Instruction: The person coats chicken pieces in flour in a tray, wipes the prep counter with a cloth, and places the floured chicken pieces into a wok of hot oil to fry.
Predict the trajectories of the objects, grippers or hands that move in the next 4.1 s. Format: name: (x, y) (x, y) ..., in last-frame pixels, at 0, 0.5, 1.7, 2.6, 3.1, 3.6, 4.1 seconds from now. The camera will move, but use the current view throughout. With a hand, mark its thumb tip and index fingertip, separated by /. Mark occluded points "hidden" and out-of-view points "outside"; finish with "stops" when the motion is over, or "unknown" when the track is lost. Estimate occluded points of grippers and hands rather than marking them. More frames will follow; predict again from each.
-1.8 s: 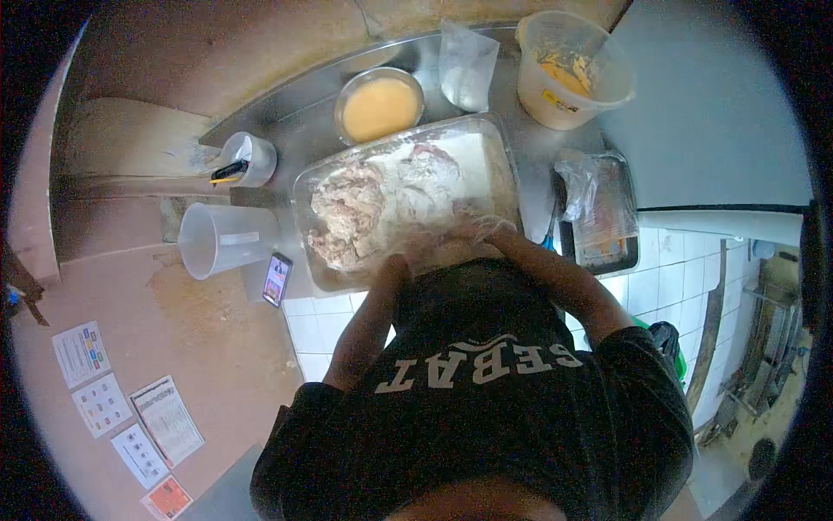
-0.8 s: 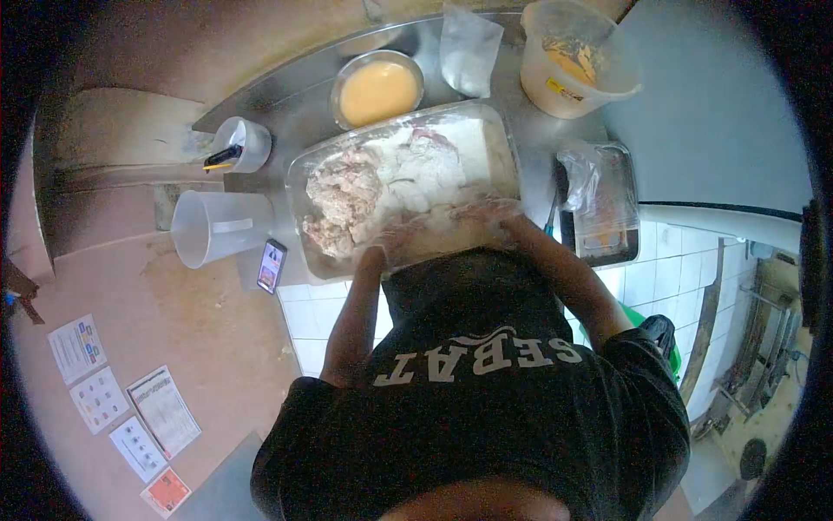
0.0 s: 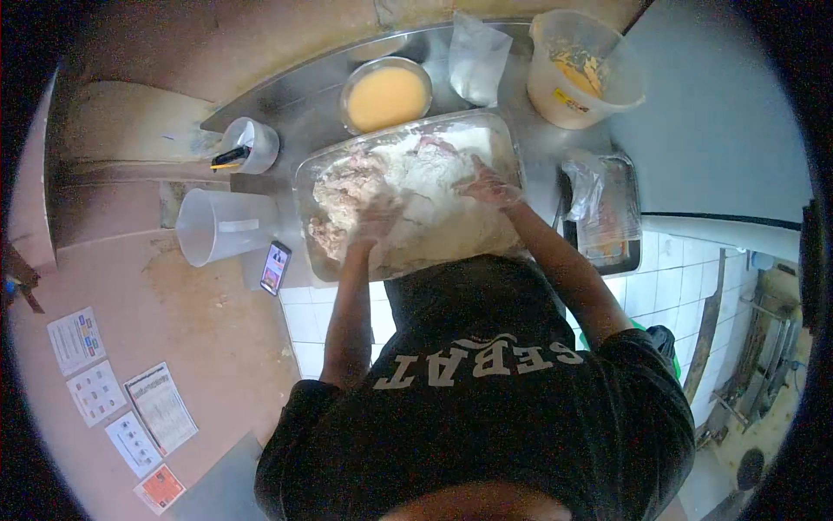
left hand: (401, 216)/(393, 203) (418, 178)/(412, 167) (428, 189)/(426, 181) (427, 192)/(413, 179) (409, 188)/(403, 182) (442, 175)/(437, 167) (416, 184)/(408, 176)
right hand: (457, 193)/(461, 165) (450, 193)/(459, 149) (474, 196)/(481, 161) (471, 163)/(467, 148) (467, 188)/(468, 175) (471, 168)/(474, 153) (470, 169)/(474, 153)

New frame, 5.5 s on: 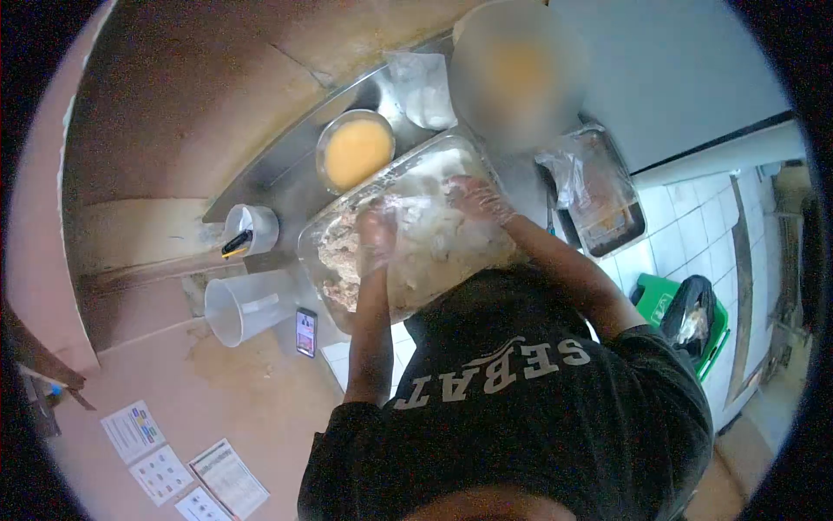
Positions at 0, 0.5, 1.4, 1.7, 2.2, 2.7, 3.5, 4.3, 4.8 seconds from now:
floured chicken piece: hidden hidden (411, 193) (420, 184) (399, 173) (357, 129) (366, 149) (360, 112) (354, 117)
floured chicken piece: hidden hidden hidden (389, 225) (385, 199) (338, 160) (350, 157) (328, 159) (346, 156)
left hand: (393, 213)/(385, 208) (383, 193)/(377, 190) (385, 224)/(381, 228) (386, 222)/(385, 224) (385, 213)/(380, 208) (316, 160)/(317, 160) (339, 154)/(340, 148) (307, 161)/(313, 158) (325, 153)/(325, 148)
right hand: (451, 185)/(455, 176) (449, 211)/(446, 190) (403, 196)/(397, 186) (413, 190)/(411, 183) (401, 173)/(396, 165) (355, 123)/(349, 117) (362, 160)/(362, 153) (356, 104)/(356, 99) (341, 104)/(338, 97)

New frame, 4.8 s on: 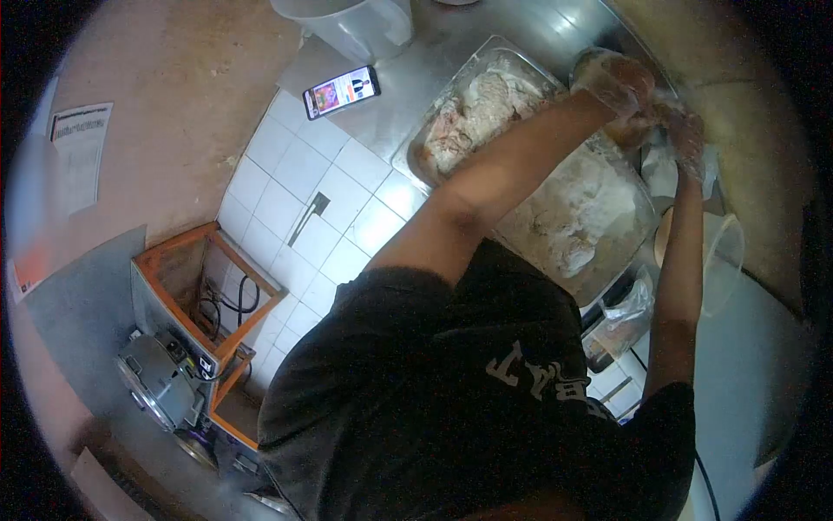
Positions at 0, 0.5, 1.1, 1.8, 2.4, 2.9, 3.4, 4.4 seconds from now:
floured chicken piece: (661, 115) (662, 115) (637, 171) (593, 183) stops
floured chicken piece: (635, 117) (639, 110) (607, 157) (574, 161) (551, 165) stops
floured chicken piece: hidden hidden hidden hidden (569, 204) (572, 219) (586, 232) (633, 105)
left hand: (644, 99)/(643, 95) (650, 93)/(643, 85) (616, 148)/(612, 135) (553, 230)/(551, 218) (562, 225)/(565, 204) (566, 222)/(574, 198) (580, 227)/(589, 213) (635, 96)/(627, 87)
right hand: (678, 108)/(680, 101) (677, 111)/(683, 103) (694, 176)/(684, 161) (558, 256)/(570, 235) (603, 259)/(589, 233) (593, 256)/(610, 234) (587, 245)/(615, 219) (570, 266)/(587, 245)

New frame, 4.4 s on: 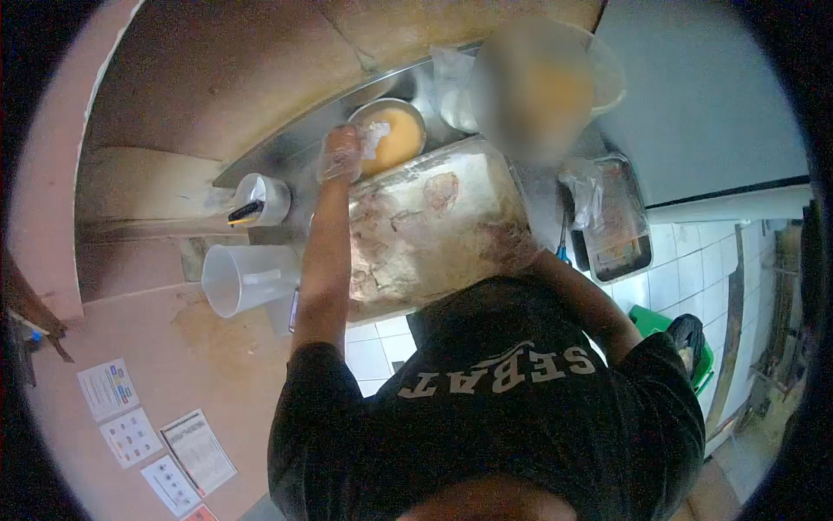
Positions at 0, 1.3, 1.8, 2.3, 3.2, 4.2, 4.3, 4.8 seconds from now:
floured chicken piece: (372, 137) (389, 141) (434, 208) hidden hidden hidden hidden hidden
floured chicken piece: hidden hidden (469, 223) (426, 224) (374, 146) (406, 223) (417, 216) (417, 216)
left hand: (360, 136)/(356, 138) (377, 145)/(368, 139) (436, 213)/(437, 203) (420, 218)/(410, 215) (375, 142)/(364, 144) (407, 229)/(397, 217) (412, 246)/(407, 238) (426, 283)/(419, 257)
right hand: (483, 256)/(477, 229) (492, 235)/(487, 220) (479, 233)/(484, 200) (486, 233)/(487, 208) (484, 241)/(478, 231) (482, 246)/(483, 238) (474, 232)/(475, 225) (445, 58)/(450, 49)

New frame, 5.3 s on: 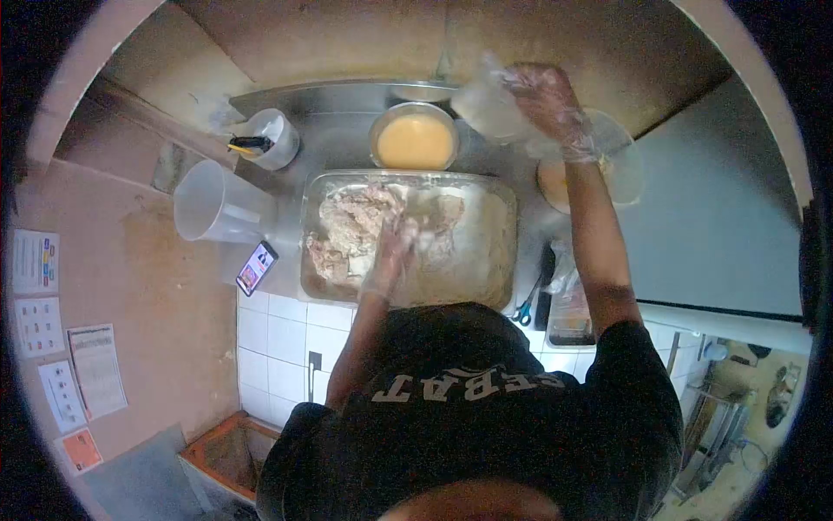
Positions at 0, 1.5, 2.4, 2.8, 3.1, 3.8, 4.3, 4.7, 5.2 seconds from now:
clear plastic flour bag: (492, 107) (282, 217) (352, 209) (315, 225) (350, 214) (496, 101) (505, 119) stops
left hand: (417, 226)/(407, 204) (266, 249)/(228, 227) (324, 253)/(283, 220) (269, 266)/(262, 246) (356, 259)/(353, 246) (358, 238)/(380, 225) (406, 283)/(399, 273) (412, 293)/(407, 280) (411, 259)/(402, 245)
right hand: (554, 81)/(536, 76) (356, 191)/(353, 177) (451, 200)/(447, 186) (386, 189)/(377, 175) (322, 176)/(325, 158) (495, 71)/(497, 57) (467, 265)/(470, 259) (444, 291)/(445, 276) (435, 281)/(437, 253)

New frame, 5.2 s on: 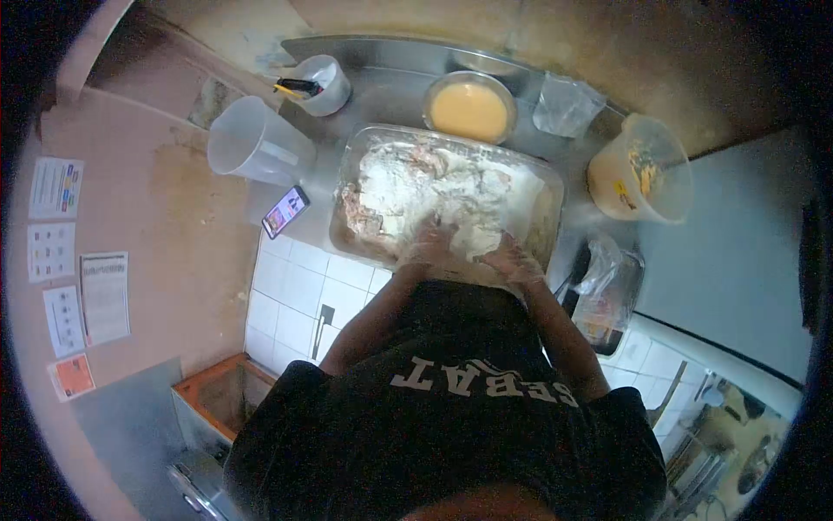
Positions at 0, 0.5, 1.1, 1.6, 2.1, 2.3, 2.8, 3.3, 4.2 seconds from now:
left hand: (447, 228)/(440, 213) (417, 231)/(421, 226) (397, 214)/(410, 211) (427, 222)/(433, 226) (369, 217)/(374, 215) (354, 222)/(359, 219) (391, 218)/(384, 212) (435, 204)/(429, 194) (442, 236)/(426, 218)
right hand: (469, 255)/(476, 227) (413, 202)/(428, 165) (370, 168)/(381, 152) (438, 203)/(438, 180) (381, 186)/(382, 167) (359, 201)/(358, 184) (397, 214)/(387, 179) (519, 235)/(526, 214) (495, 240)/(502, 218)

